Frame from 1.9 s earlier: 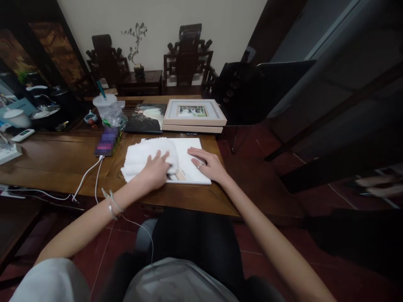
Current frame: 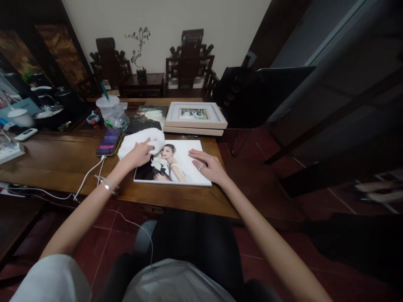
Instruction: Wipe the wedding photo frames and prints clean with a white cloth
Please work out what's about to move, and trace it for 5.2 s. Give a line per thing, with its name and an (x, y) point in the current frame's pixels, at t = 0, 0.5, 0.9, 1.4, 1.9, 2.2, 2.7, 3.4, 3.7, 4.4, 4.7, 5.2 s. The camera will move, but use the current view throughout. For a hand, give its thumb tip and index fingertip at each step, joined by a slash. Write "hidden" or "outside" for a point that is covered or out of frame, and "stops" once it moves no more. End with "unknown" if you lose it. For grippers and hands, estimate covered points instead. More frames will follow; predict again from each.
white cloth: hidden (143, 177) (145, 178) (148, 180) (156, 145) (158, 148) (163, 173) (162, 159) (163, 185) (165, 145) (163, 171) (170, 159)
right hand: (193, 162)/(186, 156) (194, 162)/(187, 156) (193, 161)/(187, 156) (193, 161)/(187, 156) (193, 161)/(187, 156) (193, 161)/(186, 156) (193, 161)/(186, 156) (193, 161)/(186, 156) (194, 162)/(186, 156) (195, 160)/(187, 156) (195, 160)/(187, 156) (205, 151)/(195, 144)

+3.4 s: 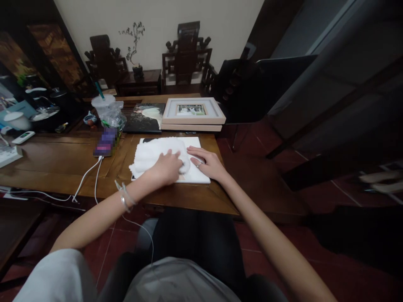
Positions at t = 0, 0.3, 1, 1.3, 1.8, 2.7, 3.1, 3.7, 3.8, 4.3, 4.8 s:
white cloth: (160, 158) (161, 184) (162, 143) (161, 170) (167, 157) (161, 144) (176, 142) (163, 183) (163, 182) (159, 140) (158, 178)
left hand: (175, 169)/(179, 168) (176, 205)/(183, 201) (174, 150)/(180, 148) (176, 184)/(181, 182) (178, 172)/(184, 173) (173, 146)/(176, 150) (188, 144)/(190, 147) (178, 198)/(183, 194) (177, 198)/(183, 194) (171, 145)/(174, 146) (174, 193)/(178, 190)
right hand: (192, 159)/(184, 154) (192, 159)/(184, 154) (193, 158)/(185, 153) (193, 157)/(185, 154) (203, 148)/(193, 141) (190, 161)/(183, 155) stops

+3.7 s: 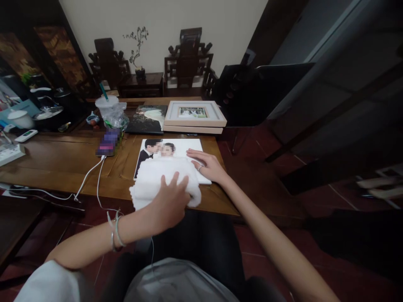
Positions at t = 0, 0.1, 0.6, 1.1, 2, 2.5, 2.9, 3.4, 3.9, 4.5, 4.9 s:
white cloth: (165, 183) (165, 182) (162, 141) (160, 178) (162, 144) (160, 167) (154, 141) (157, 187) (149, 139) (153, 186) (151, 146)
left hand: (179, 198)/(185, 194) (179, 198)/(185, 194) (173, 146)/(176, 148) (175, 193)/(179, 190) (173, 151)/(176, 152) (173, 179)/(176, 179) (166, 147)/(168, 148) (169, 202)/(171, 207) (160, 144)/(163, 147) (164, 208)/(170, 209) (162, 155)/(166, 157)

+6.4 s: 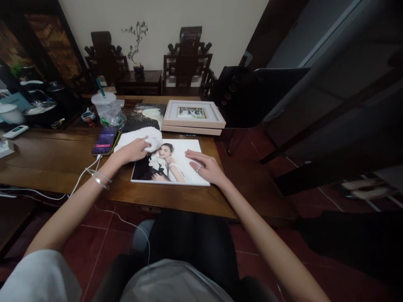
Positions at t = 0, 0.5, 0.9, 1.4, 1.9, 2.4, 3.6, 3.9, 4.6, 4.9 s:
white cloth: (139, 141) (138, 184) (150, 143) (156, 187) (159, 144) (160, 157) (178, 173) (170, 197) (187, 145) (165, 143)
left hand: (145, 150)/(148, 156) (142, 206)/(150, 210) (163, 152)/(167, 153) (170, 205)/(175, 201) (172, 152)/(175, 152) (176, 168)/(178, 166) (197, 191)/(198, 185) (189, 218)/(189, 213) (197, 151)/(200, 152) (178, 146)/(180, 147)
right hand: (190, 163)/(183, 157) (190, 163)/(183, 157) (190, 163)/(183, 157) (190, 163)/(183, 157) (190, 163)/(183, 157) (190, 163)/(183, 157) (197, 156)/(188, 147) (191, 160)/(184, 153) (192, 162)/(184, 159) (191, 162)/(183, 156)

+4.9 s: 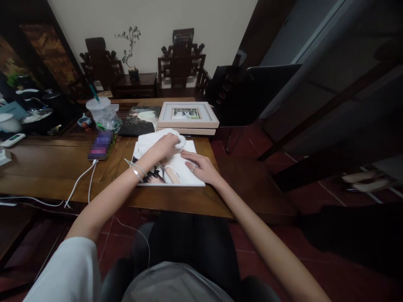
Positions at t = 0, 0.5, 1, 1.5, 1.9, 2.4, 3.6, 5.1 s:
white cloth: (161, 145) (161, 190) (157, 146) (154, 180) (155, 146) (154, 168) (146, 184) (134, 152)
left hand: (173, 148)/(175, 149) (175, 204)/(182, 201) (172, 155)/(175, 149) (167, 194)/(172, 192) (165, 154)/(169, 154) (169, 178)/(171, 178) (154, 202)/(164, 204) (142, 161)/(149, 163)

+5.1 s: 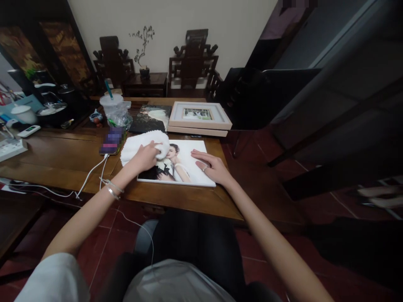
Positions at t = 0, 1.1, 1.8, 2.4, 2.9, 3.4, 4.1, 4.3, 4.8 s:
white cloth: (145, 148) (142, 147) (142, 166) (150, 165) (162, 154) (166, 158) (167, 144) (167, 142) (162, 184)
left hand: (152, 157)/(159, 160) (148, 159)/(156, 162) (148, 178)/(156, 181) (160, 179)/(166, 178) (172, 167)/(179, 166) (179, 171)/(184, 168) (179, 151)/(183, 151) (180, 145)/(182, 147) (177, 198)/(179, 195)

